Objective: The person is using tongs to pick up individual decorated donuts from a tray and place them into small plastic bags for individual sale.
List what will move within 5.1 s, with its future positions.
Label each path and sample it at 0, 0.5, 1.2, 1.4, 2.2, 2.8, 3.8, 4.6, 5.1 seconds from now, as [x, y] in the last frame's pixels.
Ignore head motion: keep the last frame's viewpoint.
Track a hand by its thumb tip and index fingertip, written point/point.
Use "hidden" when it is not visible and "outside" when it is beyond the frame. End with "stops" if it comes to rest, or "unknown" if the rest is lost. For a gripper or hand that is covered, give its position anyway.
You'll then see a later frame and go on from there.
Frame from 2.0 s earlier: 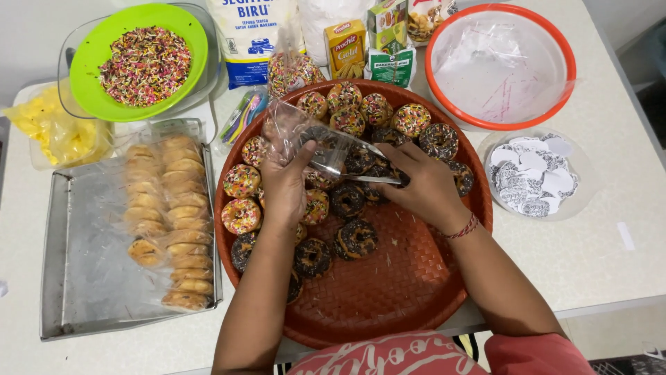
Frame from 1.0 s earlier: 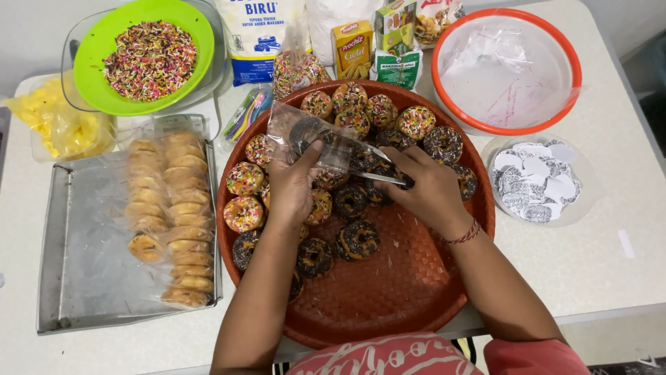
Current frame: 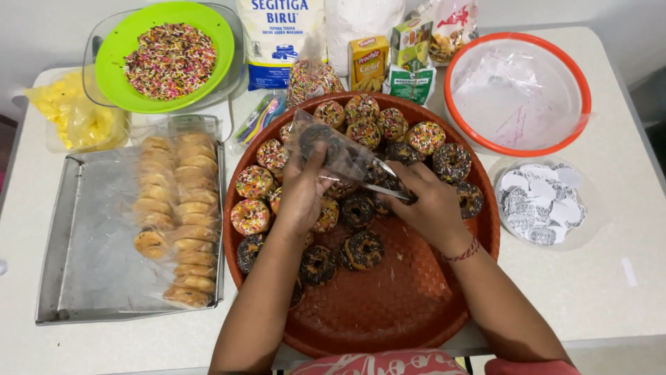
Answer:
chocolate-topped donut: [317, 144] [319, 145] [290, 137] [227, 170] [138, 278] [152, 264] [153, 251] stops
small clear plastic bag: [328, 148] [335, 151] [303, 146] [231, 175] [136, 280] [144, 263] [152, 262] [156, 254] [156, 254]
left hand: [323, 143]/[319, 138] [341, 151]/[333, 143] [314, 147]/[283, 137] [249, 185]/[161, 143] [80, 269]/[141, 295] [110, 268]/[104, 254] [125, 271]/[127, 248] [92, 249]/[123, 222] [98, 279]/[74, 252]
right hand: [387, 194]/[389, 162] [384, 197]/[388, 164] [387, 196]/[393, 159] [384, 198]/[392, 161] [382, 197]/[389, 161] [381, 198]/[387, 162] [383, 198]/[389, 161] [386, 197]/[393, 159] [383, 198]/[405, 150]

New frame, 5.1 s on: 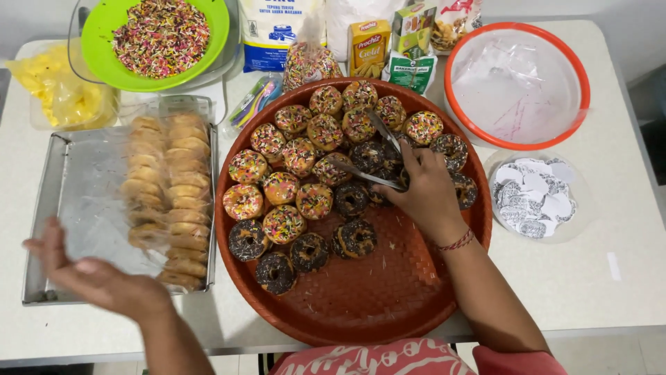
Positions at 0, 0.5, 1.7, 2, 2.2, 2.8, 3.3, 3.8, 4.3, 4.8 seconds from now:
metal tongs: [379, 158] [388, 166] [388, 166] [388, 166] [388, 166] [378, 155] [381, 161] [429, 236] [415, 233] [403, 156]
chocolate-topped donut: [355, 239] [355, 239] [355, 239] [355, 239] [355, 239] [355, 239] [355, 239] [355, 239] [360, 233] [354, 149]
small clear plastic bag: hidden hidden [500, 95] [416, 108] [335, 160] [337, 156] [326, 154] [323, 136] [325, 135] [301, 133]
left hand: [80, 264]/[54, 235] [353, 194]/[340, 138] [340, 166]/[336, 136] [338, 168]/[343, 140] [322, 178]/[340, 147] [309, 149]/[310, 146] [296, 145]/[307, 154] [310, 149]/[303, 150] [311, 152]/[308, 155] [278, 139]/[293, 144]
right hand: [376, 189]/[401, 141] [470, 110]/[482, 91] [514, 85]/[502, 92] [435, 123]/[414, 110] [341, 185]/[334, 139] [364, 167]/[382, 126] [381, 196]/[395, 133] [460, 260]/[429, 216] [442, 248]/[421, 217] [420, 184]/[416, 141]

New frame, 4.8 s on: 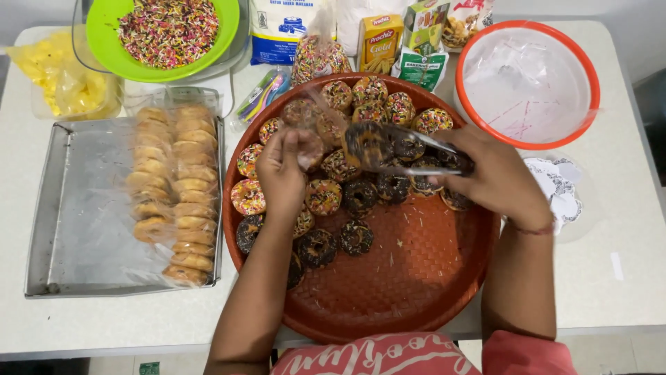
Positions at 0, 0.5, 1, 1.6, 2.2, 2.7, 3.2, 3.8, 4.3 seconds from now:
metal tongs: [418, 152] [400, 139] [401, 140] [403, 138] [401, 143] stops
chocolate-topped donut: [367, 145] [357, 119] [358, 120] [361, 117] [349, 128] [353, 133] stops
small clear plastic bag: [315, 127] [319, 139] [326, 133] [318, 131] [323, 138] [317, 139] [321, 143] [325, 140] [325, 146]
left hand: [292, 132]/[306, 137] [315, 135]/[316, 126] [322, 135]/[323, 147] [318, 138]/[317, 143] [320, 143]/[315, 150] [324, 142]/[319, 147] [333, 142]/[326, 146] [321, 141]/[322, 135] [324, 144]/[321, 136]
right hand: [433, 181]/[431, 138] [403, 163]/[413, 123] [403, 163]/[412, 126] [406, 163]/[414, 124] [402, 164]/[409, 126] [405, 165]/[412, 127] stops

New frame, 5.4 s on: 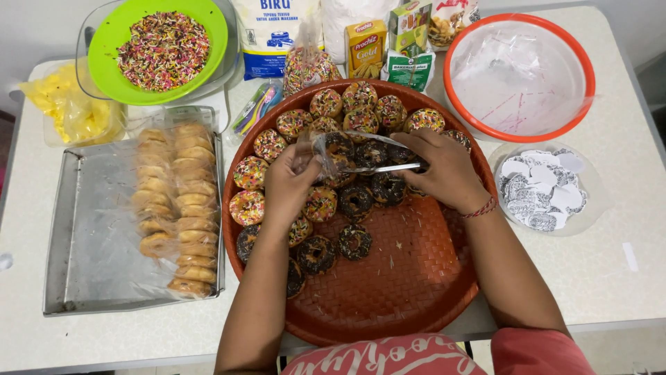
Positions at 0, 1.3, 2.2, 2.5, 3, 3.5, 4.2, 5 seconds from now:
chocolate-topped donut: [334, 151] [323, 146] [322, 148] [317, 149] [319, 147] [318, 154] [83, 305] [150, 257]
small clear plastic bag: [315, 153] [314, 149] [321, 150] [323, 152] [325, 151] [330, 158] [89, 320] [151, 263]
left hand: [319, 158]/[317, 148] [315, 151]/[305, 140] [328, 154]/[319, 142] [331, 154]/[320, 139] [319, 150]/[309, 133] [329, 155]/[320, 138] [76, 365]/[51, 286] [141, 268]/[132, 260]

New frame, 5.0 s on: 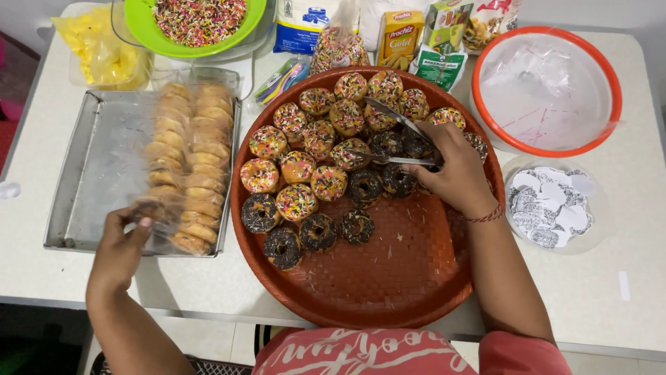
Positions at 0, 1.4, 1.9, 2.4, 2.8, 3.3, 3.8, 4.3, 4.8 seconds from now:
chocolate-topped donut: [154, 211] [160, 209] [160, 206] [160, 214] [158, 216] [158, 218] [158, 216] [157, 215] [126, 206]
small clear plastic bag: [154, 217] [152, 217] [155, 216] [156, 221] [154, 222] [155, 224] [155, 224] [154, 222] [121, 200]
left hand: [144, 219]/[136, 212] [128, 199]/[128, 184] [138, 217]/[145, 179] [152, 245]/[141, 187] [137, 227]/[137, 189] [156, 246]/[144, 191] [157, 227]/[153, 191] [165, 225]/[148, 187] [141, 196]/[47, 195]

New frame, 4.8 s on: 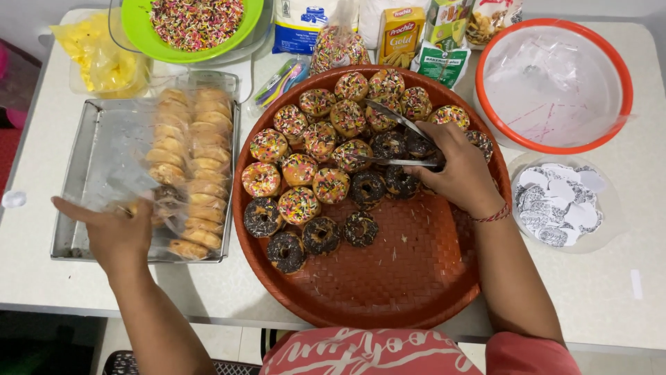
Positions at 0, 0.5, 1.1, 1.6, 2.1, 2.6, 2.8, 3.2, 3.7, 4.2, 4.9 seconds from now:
chocolate-topped donut: [130, 211] [144, 217] [163, 221] [160, 230] [160, 230] [160, 230] [158, 223] [158, 220] [159, 219] [150, 243] [167, 240]
small clear plastic bag: [125, 205] [139, 215] [158, 220] [155, 229] [155, 229] [155, 229] [154, 222] [154, 219] [153, 219] [148, 244] [164, 240]
left hand: [144, 201]/[52, 203] [88, 200]/[114, 197] [107, 203]/[108, 194] [131, 174]/[124, 164] [150, 174]/[147, 168] [99, 257]/[120, 257] [115, 236]/[125, 234] [117, 206]/[121, 215] [159, 264]/[123, 234] [147, 252]/[124, 243] [174, 249]/[133, 208]

